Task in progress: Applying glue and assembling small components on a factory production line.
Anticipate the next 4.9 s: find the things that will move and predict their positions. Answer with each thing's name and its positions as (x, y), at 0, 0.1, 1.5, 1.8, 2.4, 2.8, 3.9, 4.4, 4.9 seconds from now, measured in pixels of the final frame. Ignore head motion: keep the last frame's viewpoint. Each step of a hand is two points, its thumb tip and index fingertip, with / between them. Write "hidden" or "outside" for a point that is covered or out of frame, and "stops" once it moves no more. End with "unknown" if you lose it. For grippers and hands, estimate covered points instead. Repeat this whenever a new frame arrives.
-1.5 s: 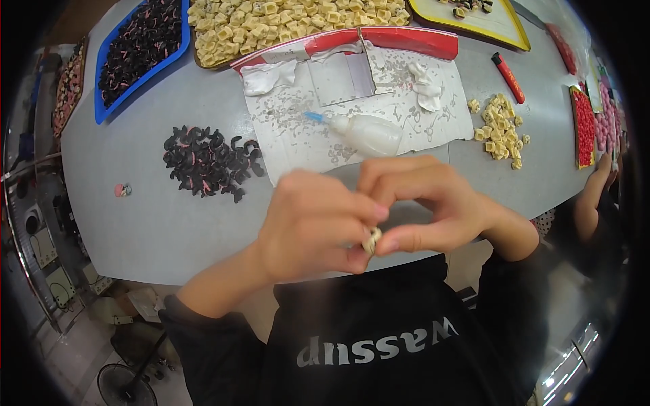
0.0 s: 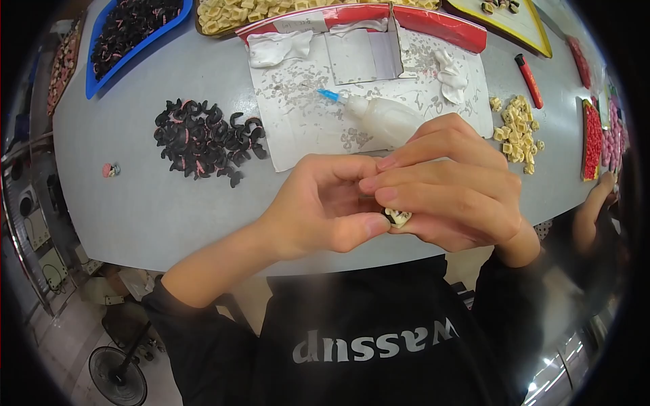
cream toy head with black hair: (397, 216) (397, 217) (390, 226) (394, 222) (397, 226) (397, 227) (393, 201) (376, 199) (367, 199)
left hand: (377, 229)/(402, 188) (376, 232)/(402, 191) (378, 235)/(394, 207) (382, 243)/(383, 201) (379, 241)/(385, 206) (380, 240)/(387, 211) (380, 211)/(389, 187) (375, 207)/(388, 179) (369, 217)/(369, 184)
right hand: (392, 222)/(391, 186) (394, 225)/(396, 188) (391, 224)/(379, 199) (398, 229)/(389, 198) (393, 245)/(397, 207) (376, 245)/(390, 205) (391, 196)/(389, 172) (389, 199)/(385, 174) (385, 199)/(377, 178)

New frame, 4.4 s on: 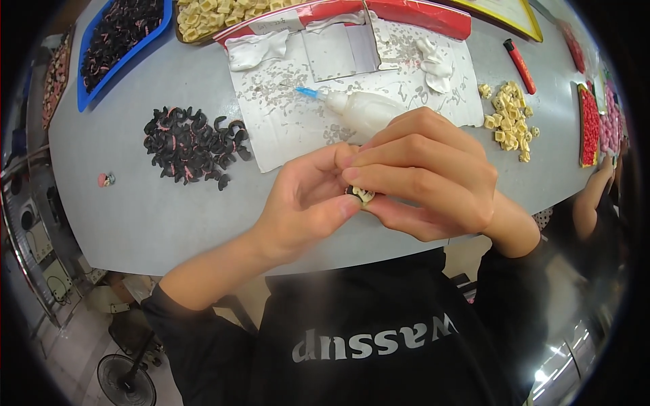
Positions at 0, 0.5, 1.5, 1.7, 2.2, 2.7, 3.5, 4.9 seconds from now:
glue bottle with blue nozzle: (366, 112) (366, 112) (373, 117) (372, 115) (391, 84) (433, 43) (478, 64) (469, 85)
black curved hair piece: hidden hidden (223, 175) (223, 175) (159, 205) (210, 187) (356, 149) (357, 168)
left hand: (358, 203)/(371, 174) (353, 213)/(351, 180) (229, 191)/(216, 180) (234, 191)/(220, 180) (159, 211)/(155, 205) (288, 138)/(316, 111) (365, 178)/(357, 124) (363, 197)/(365, 149)
right hand: (373, 194)/(365, 169) (369, 194)/(356, 173) (371, 135)/(372, 99) (371, 135)/(377, 96) (394, 113)/(391, 64) (472, 47)/(431, 9) (525, 44)/(457, 23) (516, 78)/(454, 52)

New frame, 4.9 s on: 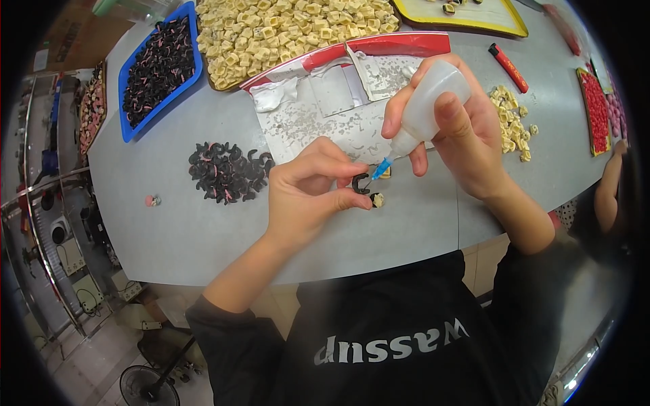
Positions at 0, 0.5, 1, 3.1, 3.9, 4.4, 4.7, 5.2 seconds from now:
glue bottle with blue nozzle: (429, 105) (433, 104) (429, 106) (448, 81) (364, 128) stops
black curved hair piece: (360, 184) (359, 184) (362, 186) (358, 183) (373, 199) (370, 191) (357, 184) (351, 187)
cream toy head piece: hidden hidden hidden hidden (485, 105) (474, 101) (452, 92) (365, 178)
left hand: (369, 208)/(364, 168) (371, 216)/(362, 173) (369, 211)/(364, 174) (372, 216)/(359, 177) (376, 215)/(379, 191) (377, 210)/(375, 181) (367, 199)/(356, 173) (367, 203)/(350, 174)
right hand: (460, 89)/(417, 79) (464, 89)/(419, 77) (458, 91)/(415, 78) (480, 63)/(436, 50) (398, 130)/(405, 107) (478, 110)/(470, 94) (451, 111)/(443, 95) (376, 184)/(364, 163)

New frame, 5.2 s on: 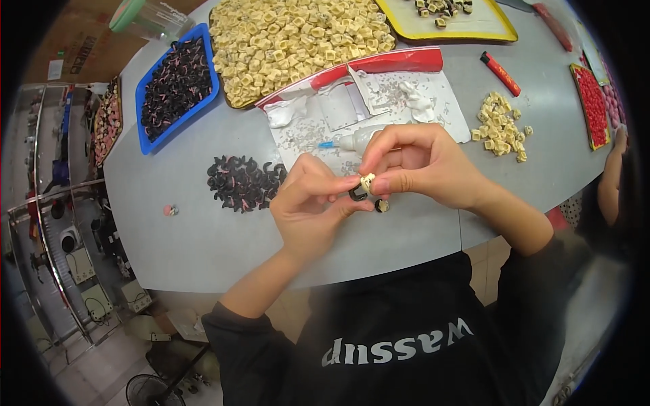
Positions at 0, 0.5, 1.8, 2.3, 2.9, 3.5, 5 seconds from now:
black curved hair piece: (356, 193) (361, 198) (374, 220) hidden hidden (364, 220) (368, 223)
cream toy head piece: (368, 183) (368, 197) (379, 220) (379, 237) (384, 246) (366, 216) (374, 221)
left hand: (372, 207)/(355, 181) (374, 210)/(362, 186) (381, 225)/(376, 207) (382, 234)/(375, 234) (385, 254)/(376, 250) (379, 242)/(359, 200) (373, 231)/(382, 207)
right hand: (378, 188)/(367, 171) (379, 205)/(376, 181) (387, 227)/(398, 169) (392, 253)/(370, 223) (397, 262)/(378, 244) (390, 216)/(376, 191) (383, 223)/(371, 210)

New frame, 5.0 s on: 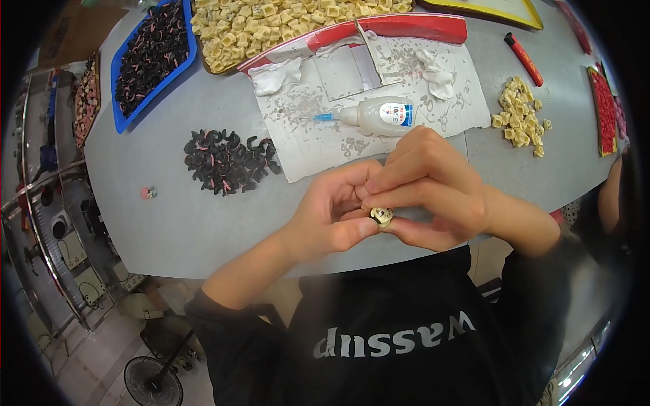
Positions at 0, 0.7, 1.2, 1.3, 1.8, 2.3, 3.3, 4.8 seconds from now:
glue bottle with blue nozzle: (378, 116) (378, 116) (376, 107) (372, 106) (389, 113) (395, 109) (464, 57) (455, 68)
black curved hair piece: (375, 219) (383, 186) (407, 176) stops
cream toy head piece: (382, 216) (389, 186) (403, 176) stops
black curved hair piece: hidden hidden hidden hidden hidden (255, 185) (364, 148) (371, 151)
left hand: (378, 226)/(389, 196) (376, 198)/(379, 181) (376, 186)/(387, 173) (372, 186)/(383, 174) (233, 209)/(224, 200) (256, 192)/(250, 190) (348, 141)/(371, 131) (379, 173)/(362, 138)
right hand: (389, 215)/(377, 201) (410, 143)/(395, 111) (399, 127)/(389, 96) (398, 125)/(387, 96) (406, 132)/(403, 97) (408, 132)/(411, 97) (489, 45)/(439, 28) (487, 39)/(431, 33)

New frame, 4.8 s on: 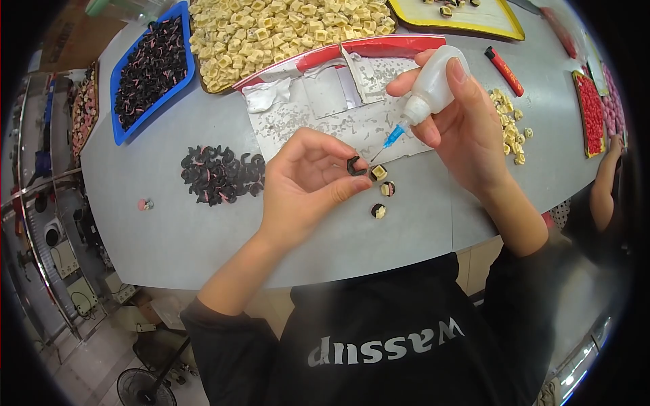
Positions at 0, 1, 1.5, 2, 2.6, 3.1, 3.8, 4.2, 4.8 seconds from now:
glue bottle with blue nozzle: (432, 87) (446, 77) (421, 96) (412, 106) (412, 106) (416, 101) (420, 104) (440, 98) (447, 116)
black curved hair piece: (355, 166) (250, 135) (268, 127) (270, 125) (270, 125) (270, 125) (270, 124) (285, 126) (349, 161)
left hand: (364, 187)/(347, 154) (273, 139)/(241, 125) (285, 134)/(256, 117) (287, 133)/(261, 116) (288, 134)/(262, 117) (288, 134)/(263, 117) (288, 132)/(264, 116) (302, 137)/(277, 118) (359, 173)/(343, 148)
right hand: (462, 59)/(411, 55) (468, 56)/(437, 54) (423, 86)/(416, 81) (401, 104)/(404, 88) (403, 103)/(406, 87) (405, 100)/(411, 84) (407, 102)/(415, 85) (437, 90)/(432, 76) (484, 122)/(443, 85)

